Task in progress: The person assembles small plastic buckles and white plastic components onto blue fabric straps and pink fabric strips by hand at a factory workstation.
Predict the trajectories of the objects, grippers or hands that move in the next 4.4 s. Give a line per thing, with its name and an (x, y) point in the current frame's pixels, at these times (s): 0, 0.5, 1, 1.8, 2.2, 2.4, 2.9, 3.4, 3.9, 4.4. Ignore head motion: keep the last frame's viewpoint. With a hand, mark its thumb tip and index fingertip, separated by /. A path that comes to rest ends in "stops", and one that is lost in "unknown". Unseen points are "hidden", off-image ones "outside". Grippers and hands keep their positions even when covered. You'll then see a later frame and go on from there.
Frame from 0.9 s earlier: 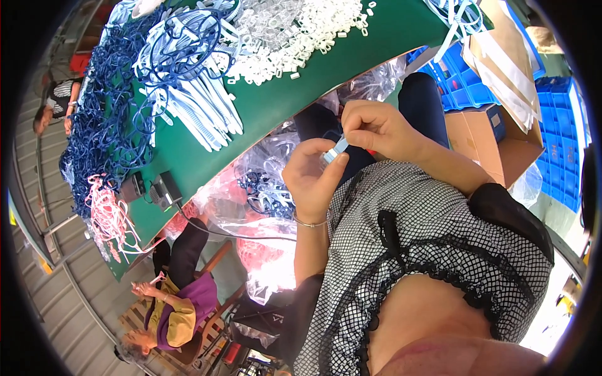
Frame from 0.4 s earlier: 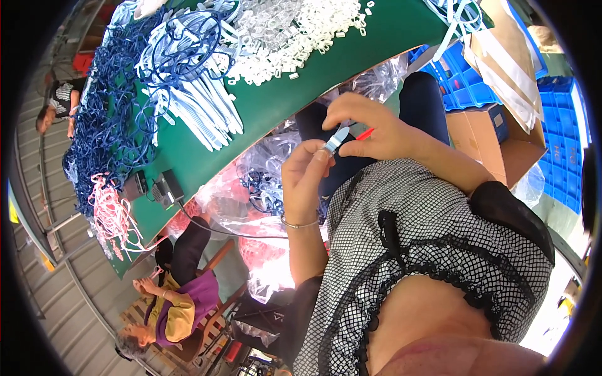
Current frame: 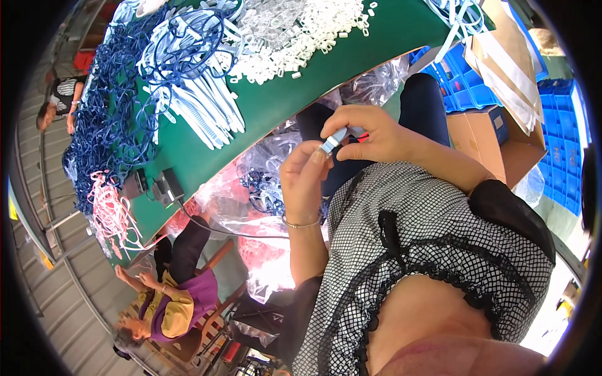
blue strap with light blue end and clear buckle: (333, 142) (331, 145) (332, 142) (308, 169) (311, 180) (301, 163) (301, 165) (300, 165) (296, 168) (273, 167)
left hand: (317, 152)/(325, 146) (322, 149)/(324, 146) (317, 147)/(317, 141) (259, 160)/(264, 148) (286, 155)/(287, 141) (283, 168)/(281, 144) (275, 171)/(280, 158) (281, 172)/(283, 164) (279, 173)/(282, 169) (263, 176)/(261, 172)
right hand: (339, 152)/(333, 139) (339, 154)/(335, 139) (340, 150)/(335, 132) (332, 174)/(328, 159) (282, 179)/(273, 176) (240, 106)/(234, 106) (240, 103)/(232, 103) (233, 97)/(232, 94) (231, 99)/(228, 97) (252, 151)/(243, 147)

